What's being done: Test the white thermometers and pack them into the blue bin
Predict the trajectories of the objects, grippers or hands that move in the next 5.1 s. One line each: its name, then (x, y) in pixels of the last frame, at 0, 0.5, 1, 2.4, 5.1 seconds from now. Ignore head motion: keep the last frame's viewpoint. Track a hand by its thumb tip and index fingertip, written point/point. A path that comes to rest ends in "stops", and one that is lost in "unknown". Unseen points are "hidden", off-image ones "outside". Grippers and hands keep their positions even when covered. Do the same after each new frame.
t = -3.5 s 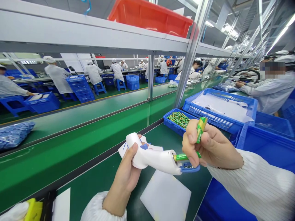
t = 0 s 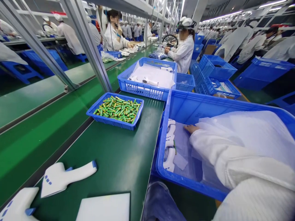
white infrared thermometer: hidden (198, 122) (16, 197) outside hidden
right hand: (184, 126)/(184, 123) (204, 113)/(204, 114) unknown

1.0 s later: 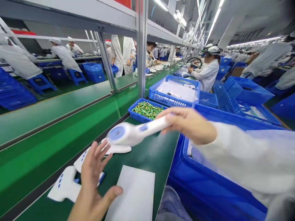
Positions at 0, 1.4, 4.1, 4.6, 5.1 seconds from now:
white infrared thermometer: (136, 131) (88, 153) hidden hidden (129, 129)
left hand: (119, 181)/(94, 143) (59, 154)/(74, 140) unknown
right hand: (164, 119)/(159, 120) (138, 100)/(138, 101) unknown

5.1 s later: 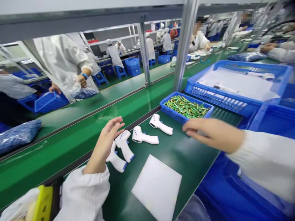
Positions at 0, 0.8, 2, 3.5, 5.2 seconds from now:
white infrared thermometer: (116, 161) (76, 127) (91, 130) (45, 156) (20, 156)
left hand: (121, 122)/(123, 119) (55, 130)/(54, 118) (77, 134)/(67, 116) unknown
right hand: (171, 134)/(169, 134) (57, 126)/(56, 118) (74, 118)/(77, 113) (6, 173)/(32, 124) (0, 181)/(1, 183)

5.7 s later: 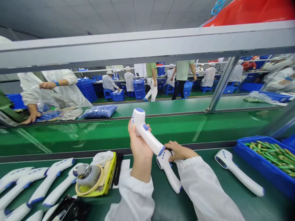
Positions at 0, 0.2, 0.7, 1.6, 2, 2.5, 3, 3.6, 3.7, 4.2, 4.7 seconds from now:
white infrared thermometer: (146, 131) (149, 131) (152, 131) (155, 138) (86, 144) stops
white infrared thermometer: hidden (170, 149) (169, 130) (176, 130) (182, 129) (193, 139) (190, 138) (188, 137) (187, 137) (150, 131) (141, 131)
left hand: (134, 124)/(133, 118) (137, 123)/(136, 118) (141, 122)/(139, 119) (158, 132)/(151, 128) (186, 135)/(180, 121) (200, 147)/(192, 122) (198, 147)/(190, 121) (196, 141)/(185, 119) (195, 140)/(183, 119) (143, 124)/(147, 119) (131, 127)/(134, 122)
right hand: (172, 160)/(165, 152) (169, 158)/(164, 151) (175, 126)/(176, 121) (185, 122)/(185, 118) (187, 122)/(185, 117) (193, 124)/(189, 120) (192, 125)/(187, 120) (191, 131)/(185, 119) (190, 130)/(184, 118) (157, 149)/(151, 138) (163, 143)/(155, 144)

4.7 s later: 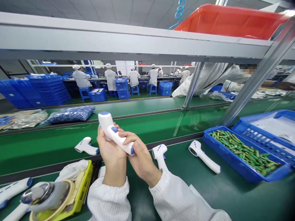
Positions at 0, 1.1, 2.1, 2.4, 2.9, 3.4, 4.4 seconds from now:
white infrared thermometer: (114, 132) (132, 131) (84, 142) (56, 149) stops
white infrared thermometer: (160, 156) (151, 126) (156, 127) (153, 127) (158, 133) (159, 135) (155, 128)
left hand: (104, 129)/(107, 123) (115, 124)/(113, 120) unknown
right hand: (135, 143)/(128, 144) (159, 121)/(160, 115) (165, 117)/(165, 112) (162, 119)/(158, 114) (165, 121)/(160, 116) (165, 122)/(162, 117) (157, 127)/(157, 115)

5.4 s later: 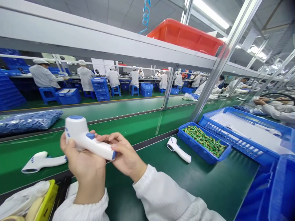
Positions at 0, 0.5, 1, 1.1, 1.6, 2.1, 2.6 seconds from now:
white infrared thermometer: (88, 139) (104, 138) (111, 137) (113, 138) (122, 133) (117, 138) (101, 141)
white infrared thermometer: (178, 150) (173, 146) (153, 119) (150, 121) (144, 124) (138, 126) (129, 132)
left hand: (73, 138)/(69, 132) (90, 133)/(85, 128) (98, 130)/(95, 126) (100, 130)/(97, 126) (124, 132)/(111, 118) (118, 134)/(112, 132) (137, 135)/(132, 119)
right hand: (108, 147)/(111, 141) (171, 139)/(172, 142) (151, 120)/(151, 114) (154, 117)/(148, 115) (145, 118)/(150, 113) (143, 118)/(145, 115) (138, 120)/(133, 119)

